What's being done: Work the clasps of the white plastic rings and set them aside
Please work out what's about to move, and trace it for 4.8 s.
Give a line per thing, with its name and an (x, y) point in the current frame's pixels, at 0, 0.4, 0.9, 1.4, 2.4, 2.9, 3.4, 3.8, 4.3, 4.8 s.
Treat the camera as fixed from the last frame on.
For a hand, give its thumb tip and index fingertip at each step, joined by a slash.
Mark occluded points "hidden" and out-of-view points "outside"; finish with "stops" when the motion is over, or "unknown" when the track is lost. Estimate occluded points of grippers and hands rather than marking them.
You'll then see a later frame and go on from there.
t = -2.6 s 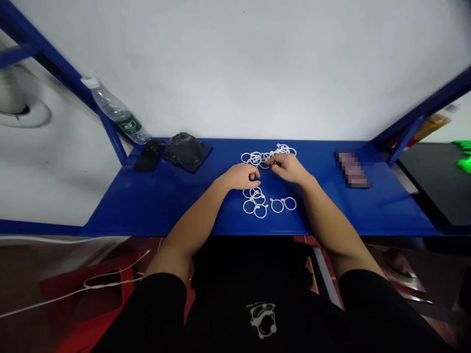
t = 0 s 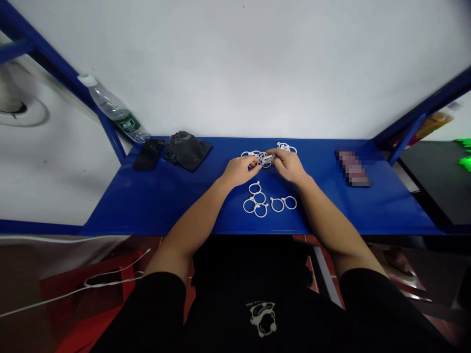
white plastic clasp ring: (254, 189) (254, 187) (255, 182) (258, 174) (265, 163) hidden hidden hidden hidden hidden
white plastic clasp ring: (259, 197) (259, 197) (259, 197) (259, 197) (259, 197) (260, 192) (260, 169) (257, 166) hidden hidden
white plastic clasp ring: (290, 202) (290, 202) (290, 202) (290, 202) (290, 202) (290, 202) (290, 202) (290, 202) (290, 202) (281, 192)
left hand: (258, 167)/(260, 164) (256, 183)/(256, 183) (256, 175)/(258, 173) (256, 168)/(258, 170) (260, 170)/(259, 166) (262, 183)/(260, 185) (253, 165)/(255, 166) (251, 163)/(256, 159) (282, 215)/(280, 209) (280, 202)/(279, 198)
right hand: (273, 161)/(263, 157) (271, 159)/(263, 154) (265, 165)/(260, 164) (263, 169)/(260, 171) (274, 161)/(267, 159) (276, 158)/(266, 150) (272, 161)/(263, 157) (262, 171)/(251, 168) (268, 161)/(261, 158) (271, 157)/(265, 154)

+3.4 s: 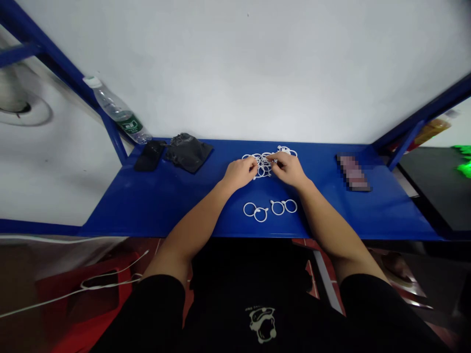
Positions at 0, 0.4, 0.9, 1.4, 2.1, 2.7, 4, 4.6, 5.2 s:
white plastic clasp ring: (250, 209) (250, 209) (250, 209) (250, 209) (250, 209) (242, 192) (256, 170) (262, 171) (264, 172)
white plastic clasp ring: (291, 206) (291, 206) (291, 206) (281, 195) (275, 190) stops
left hand: (254, 167)/(256, 168) (252, 165)/(257, 161) (282, 218)/(281, 212) (280, 204)/(280, 201) (260, 164)/(261, 159) (247, 184)/(249, 180) (251, 166)/(252, 167) (258, 167)/(258, 170) (262, 173)/(261, 173)
right hand: (273, 163)/(264, 160) (263, 173)/(252, 170) (269, 163)/(261, 161) (272, 160)/(266, 156) (272, 165)/(265, 166) (280, 159)/(271, 152) (260, 172)/(256, 172) (265, 168)/(261, 170) (269, 169)/(264, 172)

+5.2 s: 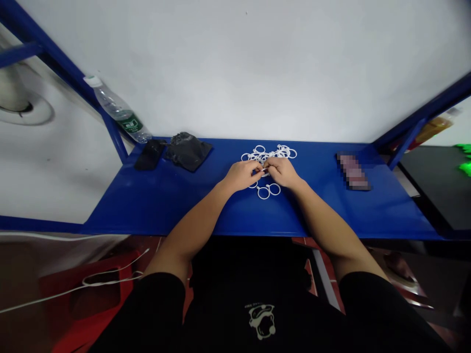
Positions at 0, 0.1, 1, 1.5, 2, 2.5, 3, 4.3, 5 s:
white plastic clasp ring: (252, 182) (252, 182) (254, 176) (261, 170) (262, 169) (263, 170) hidden hidden hidden
white plastic clasp ring: (263, 193) (263, 193) (263, 193) (263, 193) (263, 193) (263, 193) (263, 193) (259, 169) (259, 169)
left hand: (261, 172)/(260, 172) (259, 170)/(259, 171) (252, 171)/(257, 169) (257, 170)/(261, 168) (260, 170)/(263, 169) (261, 174)/(262, 173) (251, 161)/(253, 158) (259, 170)/(262, 167) (259, 169)/(263, 168)
right hand: (269, 168)/(263, 171) (273, 163)/(265, 162) (261, 168)/(259, 168) (264, 170)/(261, 172) (265, 172)/(263, 171) (268, 172)/(265, 173) (270, 160)/(265, 154) (262, 168)/(265, 171) (262, 169)/(265, 171)

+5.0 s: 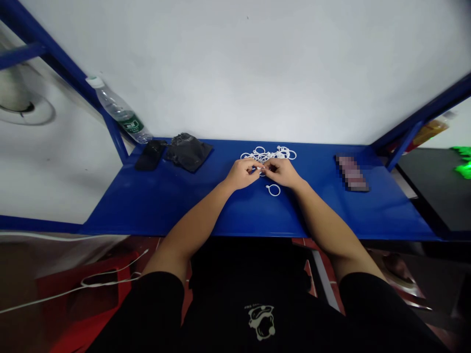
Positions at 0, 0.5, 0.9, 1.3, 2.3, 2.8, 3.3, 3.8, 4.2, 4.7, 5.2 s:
white plastic clasp ring: (274, 190) (274, 190) (274, 190) (274, 189) (263, 167) (260, 169) (259, 168) (258, 162) hidden hidden hidden
pile of white plastic rings: (268, 155) (268, 155) (268, 155) (268, 155) (268, 155) (268, 155) (268, 155) (268, 155) (265, 160) (261, 162) (260, 163)
left hand: (259, 169)/(263, 168) (254, 169)/(261, 171) (255, 165)/(262, 159) (271, 196)/(273, 190) (262, 164)/(262, 162) (254, 167)/(260, 165) (252, 167)/(260, 165) (250, 163)/(259, 157) (260, 173)/(259, 159) (257, 172)/(255, 156) (260, 176)/(256, 154)
right hand: (262, 170)/(265, 171) (260, 173)/(264, 176) (263, 164)/(267, 166) (269, 159)/(269, 158) (264, 163)/(265, 168) (262, 165)/(265, 170) (260, 167)/(262, 169) (268, 157)/(267, 157) (272, 157)/(276, 148) (262, 165)/(263, 150) (260, 168)/(262, 150)

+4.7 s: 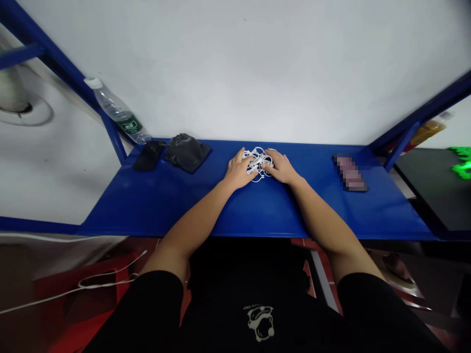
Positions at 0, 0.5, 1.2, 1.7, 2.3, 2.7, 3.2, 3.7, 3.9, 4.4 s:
pile of white plastic rings: (258, 163) (258, 164) (257, 163) (256, 160) (255, 158) (256, 157) (256, 157) (258, 157) (251, 154) (251, 154)
right hand: (260, 165)/(262, 150) (259, 168)/(260, 151) (260, 179)/(262, 152) (257, 175)/(261, 149) (258, 169)/(263, 149) (259, 166)/(263, 149) (265, 159)/(264, 155) (267, 156)/(263, 153) (263, 161)/(258, 157) (260, 164)/(255, 161)

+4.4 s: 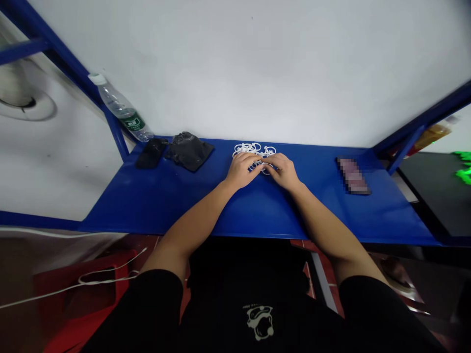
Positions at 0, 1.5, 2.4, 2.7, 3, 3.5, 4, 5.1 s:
white plastic clasp ring: (261, 164) (261, 169) (258, 194) stops
left hand: (261, 164)/(262, 159) (261, 165)/(261, 167) (269, 191)/(265, 187) (264, 178)/(263, 175) (263, 175)/(264, 165) (266, 176)/(264, 159) (259, 166)/(259, 162) (260, 167)/(265, 164)
right hand: (263, 164)/(257, 161) (262, 166)/(262, 168) (268, 166)/(268, 166) (269, 164)/(267, 164) (271, 162)/(269, 164) (268, 167)/(264, 169) (267, 167)/(262, 168) (268, 164)/(263, 165)

